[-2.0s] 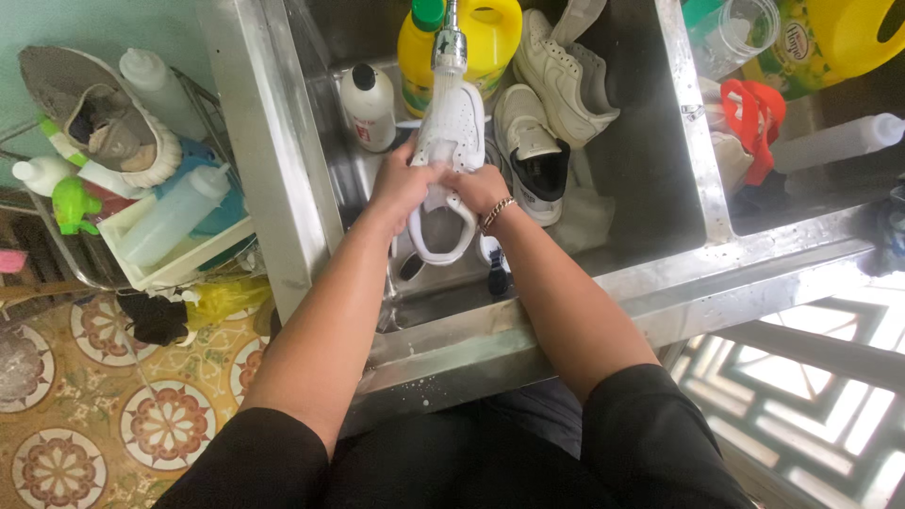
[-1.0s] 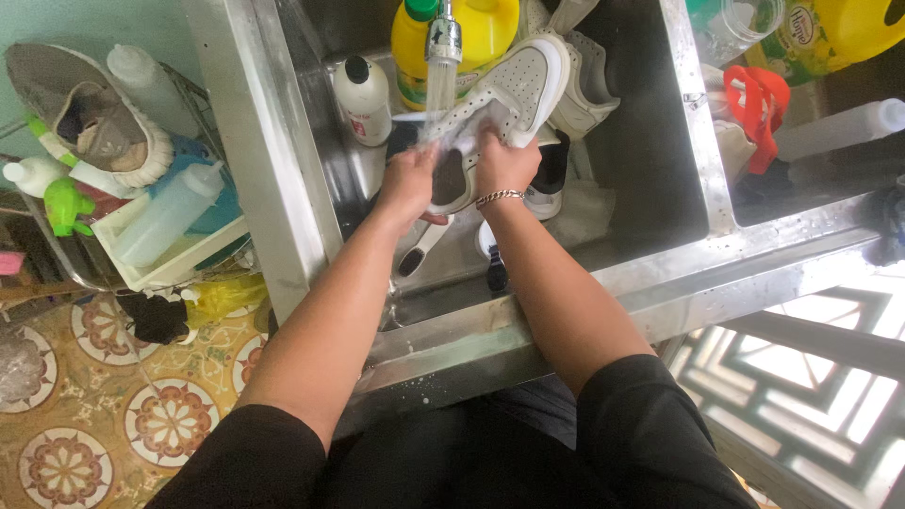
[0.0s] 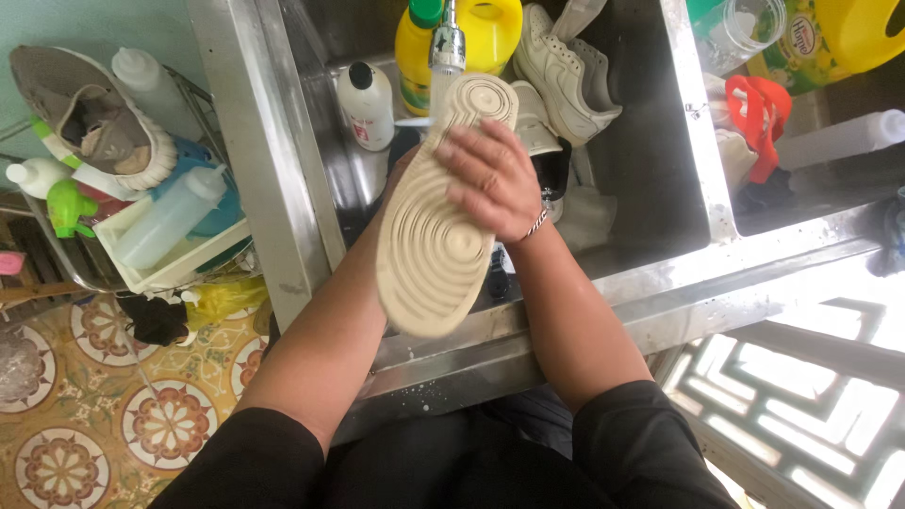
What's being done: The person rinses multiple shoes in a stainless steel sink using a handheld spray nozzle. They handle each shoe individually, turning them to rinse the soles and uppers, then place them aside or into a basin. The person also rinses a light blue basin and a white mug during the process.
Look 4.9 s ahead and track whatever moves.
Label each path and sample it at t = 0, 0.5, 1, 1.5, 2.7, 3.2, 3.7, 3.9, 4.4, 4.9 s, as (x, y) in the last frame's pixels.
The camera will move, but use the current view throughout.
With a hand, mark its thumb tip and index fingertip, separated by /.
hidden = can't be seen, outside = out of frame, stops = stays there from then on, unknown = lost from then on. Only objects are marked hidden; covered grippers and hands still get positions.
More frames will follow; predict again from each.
white sneaker with cream sole: (441, 209) (507, 189) (506, 105) (535, 75) (859, 125) (746, 170) stops
taupe knit shoe with white sole: (93, 117) (93, 117) (93, 117) (93, 117) (93, 117) outside (117, 137) (147, 142) (395, 287) (383, 249)
black handheld spray nozzle: hidden hidden hidden hidden hidden hidden hidden hidden (692, 326) (891, 440)
left hand: (448, 145)/(473, 135) (427, 125)/(469, 122) (485, 177)/(464, 120) (462, 169)/(463, 133) (324, 154)/(232, 57) (105, 147)/(26, 142) (189, 182)/(158, 175) (157, 193)/(131, 201) (367, 383)/(360, 333) (410, 291)/(400, 259)
right hand: (447, 188)/(455, 181) (498, 178)/(534, 142) (597, 101)/(531, 88) (528, 105)/(587, 18) (856, 91)/outside unknown

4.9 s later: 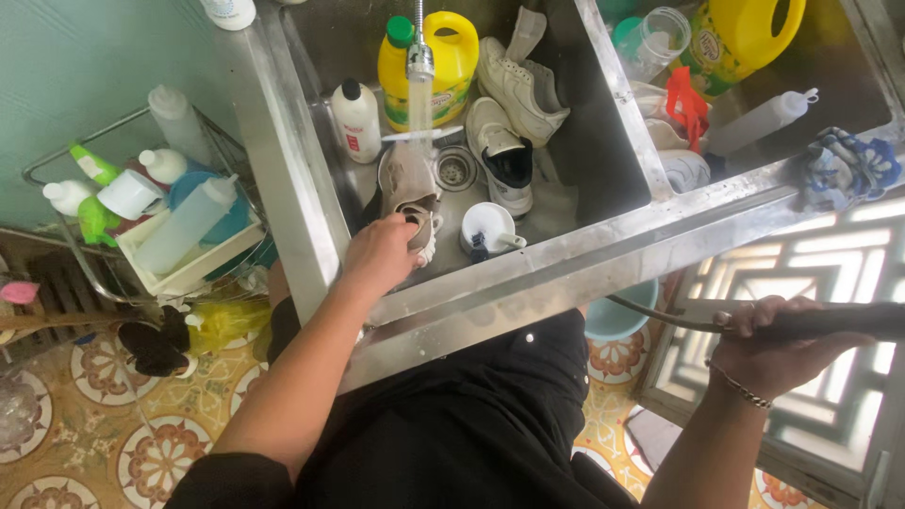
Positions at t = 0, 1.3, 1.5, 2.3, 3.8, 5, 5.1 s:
taupe knit shoe with white sole: (410, 195) (391, 191) (392, 185) (408, 190) (431, 199) stops
black handheld spray nozzle: (820, 322) (481, 224) (499, 223) (473, 237) (504, 228) stops
left hand: (423, 263)/(414, 237) (410, 243)/(402, 227) (412, 220)/(380, 217) (413, 194)/(418, 194) (425, 225)/(433, 226) (426, 227)/(438, 230) (423, 215)/(433, 218)
right hand: (858, 346)/(792, 309) (498, 202)/(469, 237) (519, 206)/(482, 235) (481, 215)/(464, 252) (521, 213)/(488, 237) stops

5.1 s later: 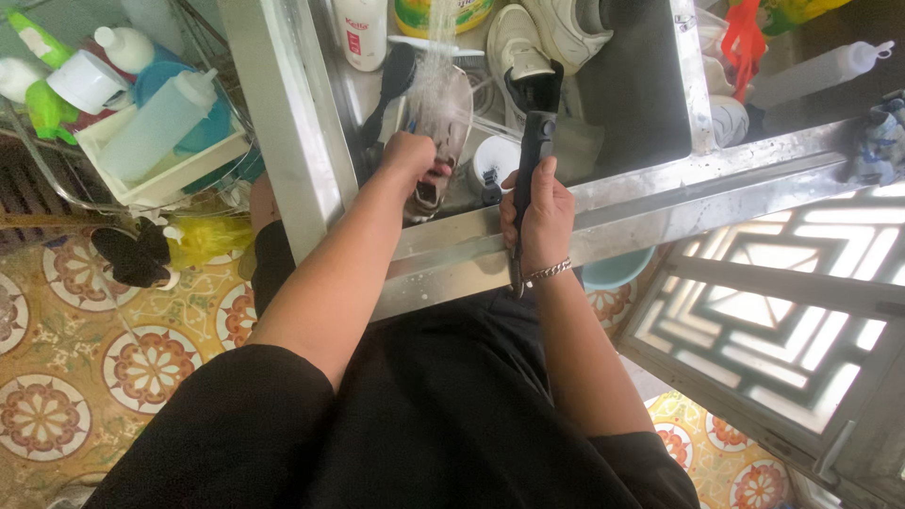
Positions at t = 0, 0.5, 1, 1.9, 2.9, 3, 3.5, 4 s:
taupe knit shoe with white sole: (438, 130) (432, 144) (432, 149) (421, 77) stops
black handheld spray nozzle: (530, 175) (525, 160) (545, 153) (532, 162) (550, 169) (544, 168) (507, 160) (506, 157)
left hand: (430, 145)/(440, 148) (436, 83)/(429, 71) (441, 103)/(431, 73) (408, 25)/outside (407, 62)/outside (408, 65)/outside (408, 70)/outside (405, 70)/(414, 10)
right hand: (554, 159)/(511, 186) (543, 151)/(504, 185) (559, 152)/(517, 176) (553, 152)/(506, 185) (588, 169)/(520, 187) (578, 165)/(514, 188) (521, 147)/(486, 188) (520, 147)/(485, 189)

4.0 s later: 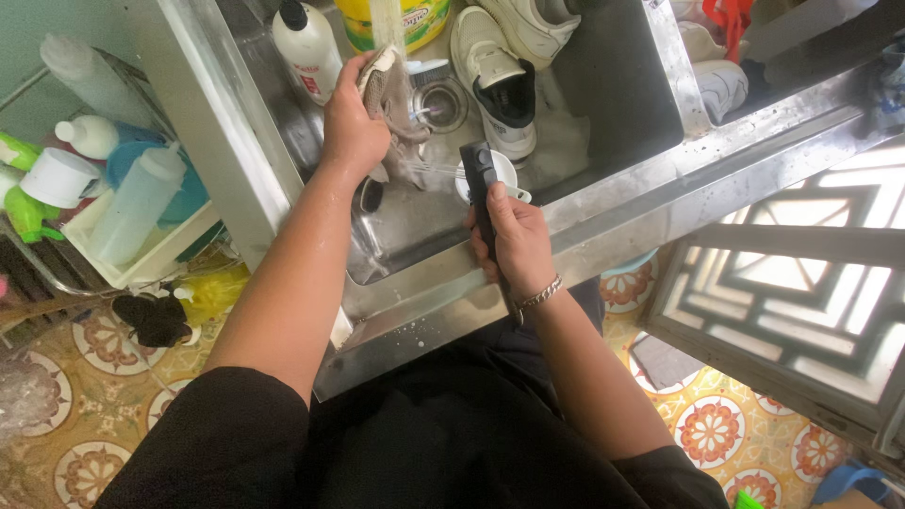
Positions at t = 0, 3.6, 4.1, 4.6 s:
taupe knit shoe with white sole: (396, 116) hidden (476, 135) (476, 135)
black handheld spray nozzle: (484, 202) (748, 242) hidden hidden
light blue plastic basin: (629, 264) (642, 240) outside (884, 257)
left hand: (377, 115)/(373, 54) (731, 309)/(750, 232) (797, 264)/(818, 199) (534, 222)/(524, 194)
right hand: (500, 183)/(474, 227) (663, 279)/(663, 283) outside unknown

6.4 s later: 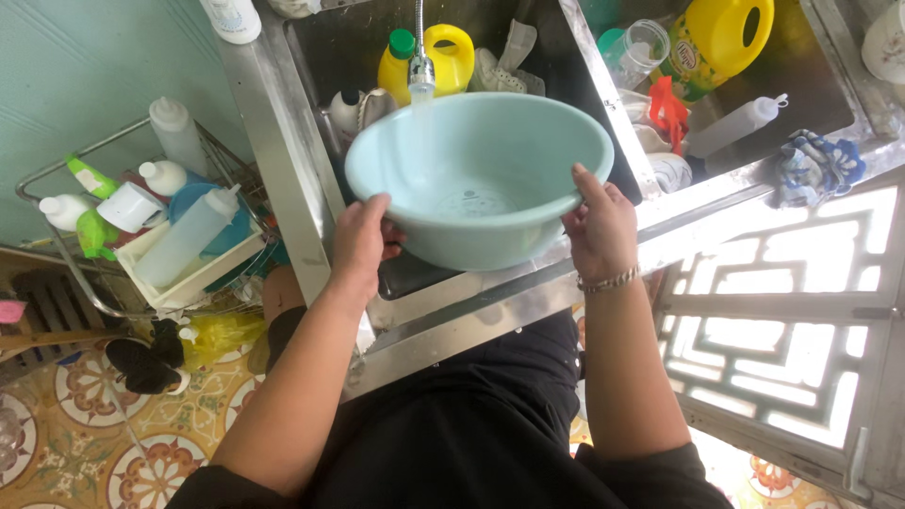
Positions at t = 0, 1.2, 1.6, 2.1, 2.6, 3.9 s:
black handheld spray nozzle: hidden (682, 282) (598, 261) (559, 216) (566, 210) (615, 207)
light blue plastic basin: (478, 177) (407, 138) (405, 139) stops
left hand: (380, 192)/(393, 206) (375, 208)/(371, 202) (387, 192)/(382, 196) (390, 203)/(384, 192) (391, 203)/(386, 198) (393, 206)/(388, 199)
right hand: (583, 161)/(581, 174) (717, 282)/(669, 267) (624, 269)/(579, 267) (591, 210)/(533, 238) (599, 205)/(544, 240) (660, 207)/(584, 232)

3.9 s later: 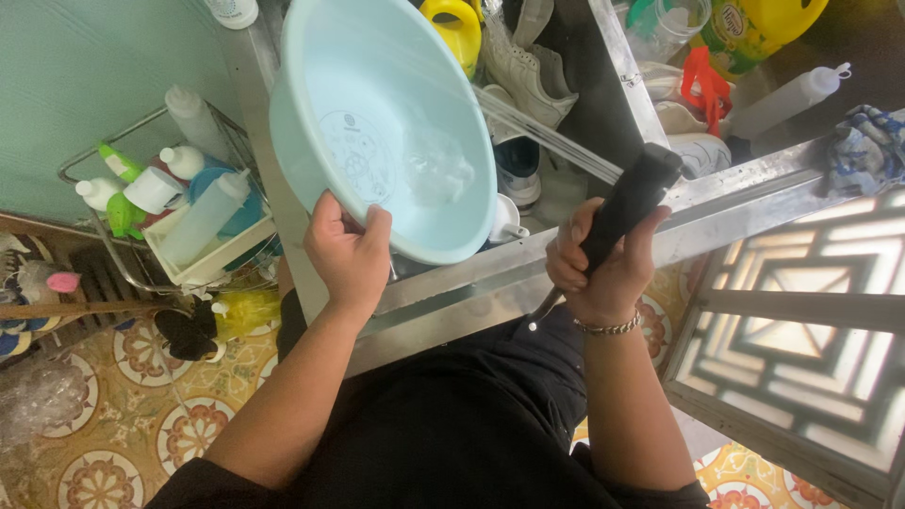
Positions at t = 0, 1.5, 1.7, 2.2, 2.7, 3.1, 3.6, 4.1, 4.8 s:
black handheld spray nozzle: (622, 209) (529, 230) (525, 233) (555, 225) (565, 229) (565, 228) (500, 266) (521, 263) (574, 252)
light blue plastic basin: (385, 130) (383, 150) (381, 151) (384, 150) (368, 121) (317, 97) (382, 133) (386, 132) (394, 133)
left hand: (378, 204)/(373, 198) (384, 206)/(377, 201) (384, 208)/(378, 200) (384, 208)/(376, 204) (402, 190)/(395, 211) (352, 178)/(347, 201) (337, 210)/(318, 182) (346, 215)/(329, 180) (349, 215)/(337, 187)
right hand: (673, 210)/(584, 237) (564, 214)/(514, 266) (560, 215)/(518, 269) (575, 211)/(539, 246) (587, 217)/(542, 243) (591, 216)/(540, 243) (534, 268)/(490, 294) (560, 268)/(504, 288) (617, 267)/(539, 275)

